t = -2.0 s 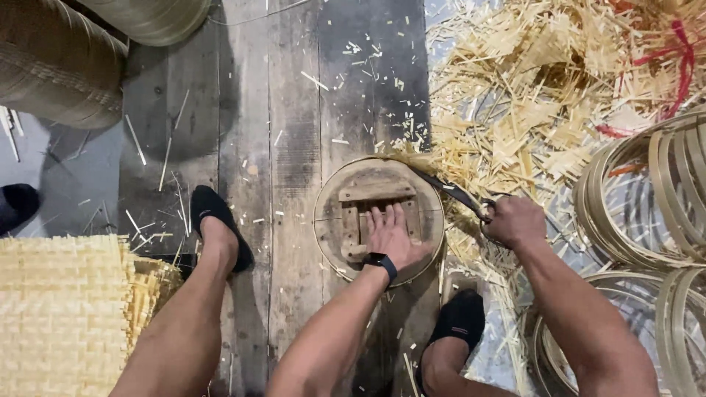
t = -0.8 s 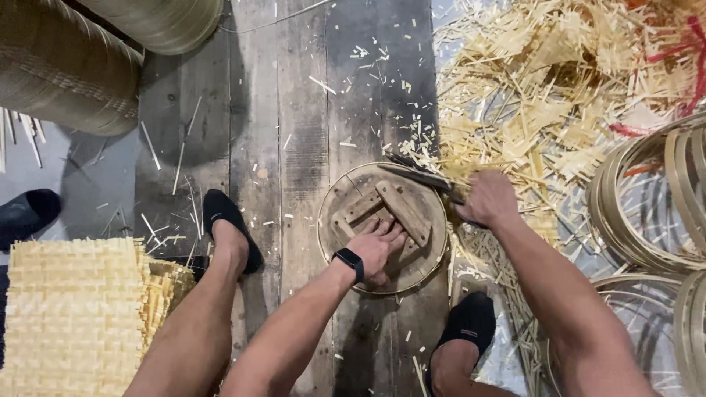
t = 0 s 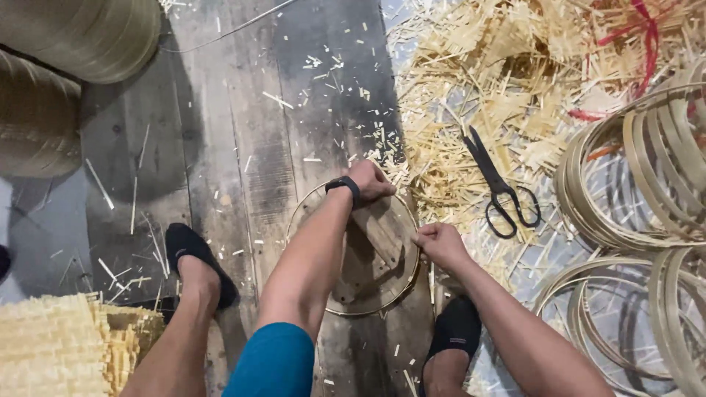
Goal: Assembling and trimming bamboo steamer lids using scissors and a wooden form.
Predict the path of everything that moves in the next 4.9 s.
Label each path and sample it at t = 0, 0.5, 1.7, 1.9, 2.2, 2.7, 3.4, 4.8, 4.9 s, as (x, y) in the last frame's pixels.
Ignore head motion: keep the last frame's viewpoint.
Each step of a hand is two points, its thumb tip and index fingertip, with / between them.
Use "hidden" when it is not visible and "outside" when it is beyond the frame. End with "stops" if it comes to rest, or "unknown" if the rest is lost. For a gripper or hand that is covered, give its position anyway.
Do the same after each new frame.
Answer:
round wooden form: (364, 248) (353, 243) (335, 242) (327, 239) (365, 250) (368, 261) (332, 263) outside outside
round woven bamboo lid: (355, 248) (353, 245) (321, 256) (218, 316) (300, 272) (140, 60) stops
square woven bamboo mat: (46, 347) (46, 347) (46, 347) (46, 347) (46, 347) (46, 347) (46, 347) (6, 175) (229, 153)
left hand: (393, 189)/(384, 186) (324, 189)/(313, 194) (327, 273)/(315, 267) (310, 266)/(300, 247) (307, 284)/(313, 288) (280, 186)/(268, 168) (125, 373)/(101, 372) (18, 294)/(29, 292) (235, 286)/(235, 271)
right hand: (413, 238)/(418, 238) (412, 264)/(417, 265) (359, 251)/(378, 215) (330, 236)/(343, 215) (422, 244)/(410, 226) (450, 232)/(433, 202) (421, 255)/(410, 246) (422, 238)/(409, 236) (440, 223)/(405, 224)

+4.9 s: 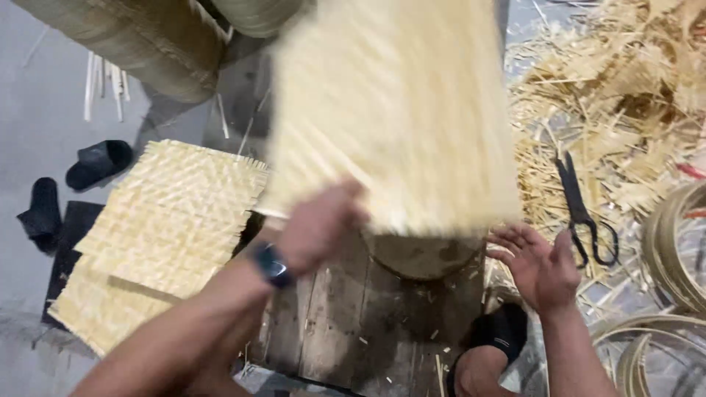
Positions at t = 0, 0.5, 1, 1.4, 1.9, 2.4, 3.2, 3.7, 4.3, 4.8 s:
square woven bamboo mat: (392, 110) (435, 231) (446, 222) (459, 223) (429, 225) (417, 224) (453, 223) stops
thin bamboo hoop: hidden hidden hidden hidden hidden outside outside (516, 179) (515, 169) (469, 199)
left hand: (357, 222)/(359, 210) (375, 218)/(365, 220) (386, 217)/(376, 218) (402, 233)/(397, 234) (379, 215)/(357, 210) (369, 212)/(352, 211) (460, 162)/(453, 142) (385, 151)/(389, 176) (445, 183)/(427, 174) (367, 149)/(371, 165)
right hand: (553, 231)/(510, 225) (501, 244)/(503, 244) (436, 253)/(444, 221) (440, 254)/(447, 223) (522, 243)/(519, 238) outside outside (698, 132)/(675, 180) (661, 165)/(607, 170) (600, 176)/(569, 202)

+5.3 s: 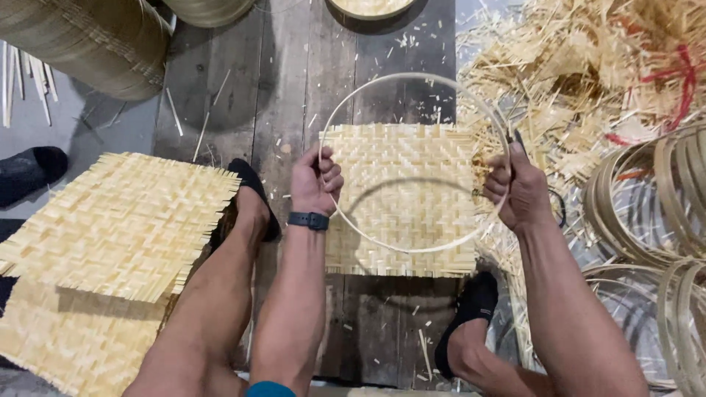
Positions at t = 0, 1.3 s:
thin bamboo hoop: (415, 162) (399, 196)
left hand: (313, 147)/(321, 158) (334, 200)/(330, 196)
right hand: (514, 146)/(494, 165) (461, 197)/(466, 195)

